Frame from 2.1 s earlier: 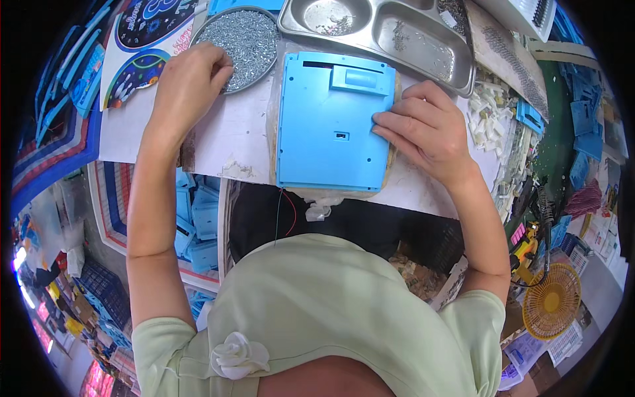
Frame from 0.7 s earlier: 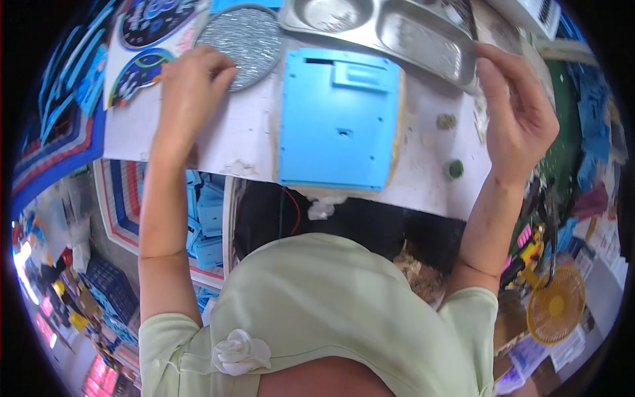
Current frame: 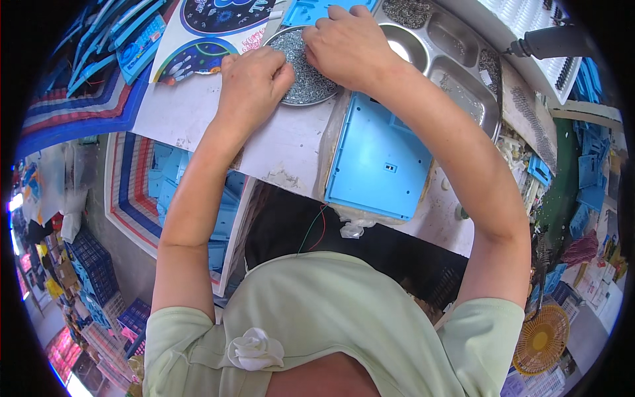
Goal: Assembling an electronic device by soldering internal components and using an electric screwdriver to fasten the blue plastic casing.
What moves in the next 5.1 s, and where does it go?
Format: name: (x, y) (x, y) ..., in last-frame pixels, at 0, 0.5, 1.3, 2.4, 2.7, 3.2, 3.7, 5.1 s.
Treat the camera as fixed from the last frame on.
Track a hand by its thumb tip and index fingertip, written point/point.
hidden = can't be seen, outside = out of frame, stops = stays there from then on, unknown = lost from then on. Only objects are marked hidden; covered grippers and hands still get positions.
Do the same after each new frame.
gray electric screwdriver: (556, 42) (556, 42) (562, 101) (506, 277) (481, 287) (525, 218) (537, 127) (488, 84)
left hand: (289, 67)/(277, 72) (370, 155)/(376, 150) (385, 171)/(396, 167) (378, 182)/(382, 177) (379, 185)/(382, 179) (379, 187)/(390, 177) (377, 192)/(384, 186) (352, 156)/(354, 148)
right hand: (319, 50)/(324, 46) (394, 153)/(397, 144) (595, 87)/(557, 40) (467, 305)/(481, 251) (448, 311)/(462, 260) (491, 254)/(494, 206) (519, 126)/(511, 117) (539, 114)/(483, 64)

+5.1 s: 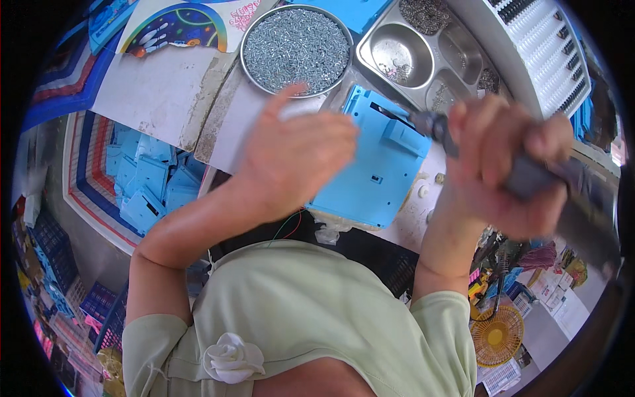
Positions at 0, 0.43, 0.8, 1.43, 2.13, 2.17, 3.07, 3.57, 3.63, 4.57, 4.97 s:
gray electric screwdriver: (536, 181) (492, 92) (493, 119) (499, 227) (419, 265) (412, 264) (466, 299) (412, 310) (401, 317) (523, 232) (510, 273)
left hand: (336, 160)/(341, 154) (345, 178)/(351, 172) (347, 174)/(348, 172) (341, 159)/(337, 149) (276, 57)/(273, 55) (278, 56)/(275, 55) (314, 189)/(317, 179) (293, 178)/(311, 145) (274, 153)/(296, 109) (358, 184)/(379, 172) (363, 164)/(389, 145)
right hand: (556, 203)/(528, 139) (458, 82)/(430, 66) (446, 129)/(429, 89) (524, 310)/(512, 204) (387, 280)/(383, 189) (368, 278)/(375, 188) (483, 362)/(483, 283) (409, 337)/(404, 257) (377, 328)/(382, 257) (512, 218)/(498, 192) (494, 262)/(480, 235)

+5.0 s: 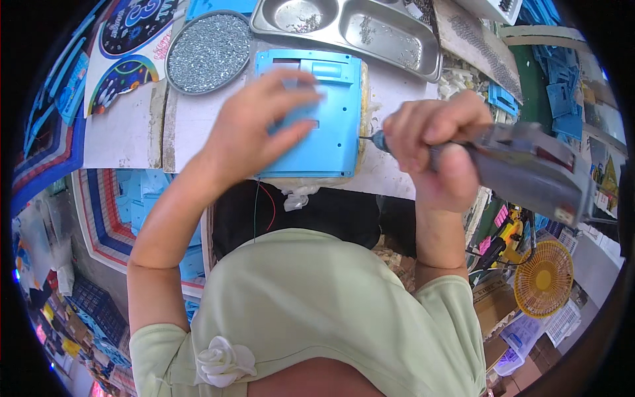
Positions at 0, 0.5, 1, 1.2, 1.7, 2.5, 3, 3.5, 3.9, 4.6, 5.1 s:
closed blue plastic casing: (308, 114) (126, 209) hidden hidden hidden hidden hidden hidden hidden hidden hidden
gray electric screwdriver: (496, 164) (546, 133) (537, 117) (537, 121) hidden hidden hidden hidden hidden hidden hidden
open blue casing with circuit board: hidden hidden hidden hidden hidden (310, 124) (305, 114) (303, 113) (306, 112) stops
left hand: (304, 119)/(318, 90) (128, 226)/(130, 228) (127, 38)/(122, 37) outside outside (245, 112)/(257, 86) (292, 185)/(293, 171) (295, 186)/(297, 171) (296, 187)/(298, 172) (319, 200)/(329, 182) (257, 190)/(248, 191)
right hand: (465, 158)/(435, 133) (579, 145)/(553, 105) (554, 108)/(519, 74) (564, 110)/(523, 68) (547, 69)/(561, 46) (362, 130)/(365, 85) (339, 108)/(344, 96) (331, 103)/(340, 99) (336, 102)/(344, 99) (337, 217)/(334, 207) (279, 186)/(275, 158)

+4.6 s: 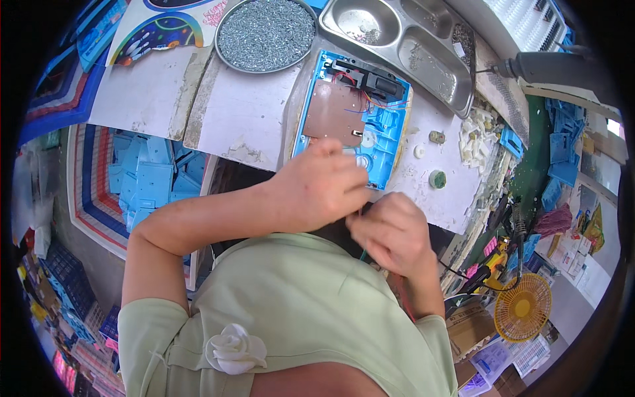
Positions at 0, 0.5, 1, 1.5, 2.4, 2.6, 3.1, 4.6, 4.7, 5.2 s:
white plastic latch: hidden hidden hidden hidden hidden hidden hidden hidden (426, 185) (368, 184)
small metal spring: hidden hidden hidden hidden hidden hidden hidden (408, 59) (385, 136) (335, 169)
left hand: (344, 205)/(357, 189) (279, 185)/(270, 184) (291, 184)/(300, 171) (286, 188)/(293, 177) (285, 180)/(295, 168) (288, 180)/(296, 167) (285, 182)/(295, 169) (426, 81)/(433, 64) (379, 141)/(387, 113) (343, 175)/(338, 161)
right hand: (361, 224)/(361, 214) (307, 184)/(312, 156) (326, 185)/(329, 164) unknown

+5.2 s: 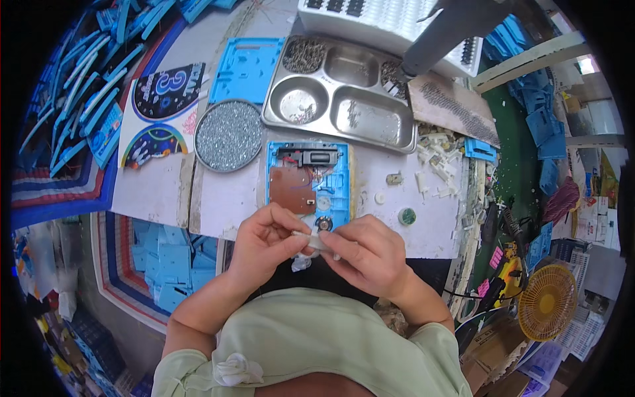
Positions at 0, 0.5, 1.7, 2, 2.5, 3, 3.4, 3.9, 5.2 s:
white plastic latch: (316, 241) (389, 244) (345, 207) (337, 205) stops
gray and white plastic latch: hidden hidden hidden hidden hidden hidden (437, 157) (406, 179) (439, 202)
small metal spring: (296, 234) hidden hidden (316, 201) (321, 199) (312, 200) hidden hidden hidden
left hand: (303, 238)/(297, 228) (327, 207)/(327, 197) (310, 194)/(308, 190) (313, 193)/(311, 192) (315, 198)/(311, 196) (302, 197)/(303, 194) (326, 207)/(332, 196) (410, 192)/(404, 184) (413, 90)/(408, 86)
right hand: (328, 252)/(325, 234) (396, 260)/(377, 237) (360, 219)/(356, 202) (354, 214)/(349, 203) (347, 212)/(343, 198) (360, 208)/(363, 179) (430, 164)/(441, 165) (409, 203)/(420, 191) (442, 210)/(444, 202)

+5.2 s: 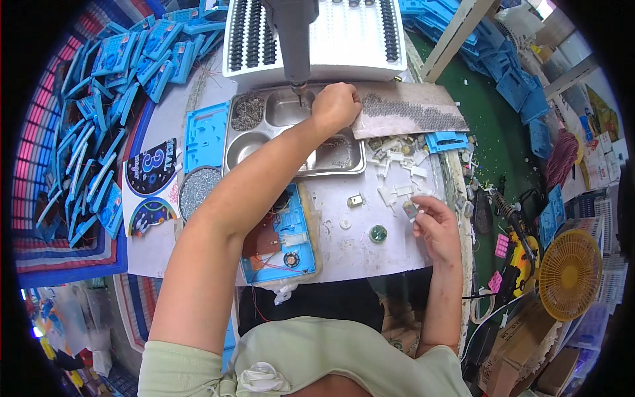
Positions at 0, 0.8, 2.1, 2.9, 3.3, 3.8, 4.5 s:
gray and white plastic latch: (411, 208) (392, 227) (316, 262) (306, 267) (342, 231) (299, 218) (288, 219)
left hand: (357, 107)/(353, 104) (296, 252)/(302, 245) (303, 274)/(300, 260) (295, 275)/(288, 267) (281, 229)/(274, 208) (262, 243)/(263, 235) (270, 250)/(268, 239)
right hand: (416, 216)/(416, 207) (392, 240)/(388, 218) (316, 275)/(310, 244) (317, 272)/(306, 262) (345, 241)/(343, 221) (311, 224)/(308, 208) (295, 228)/(285, 213)

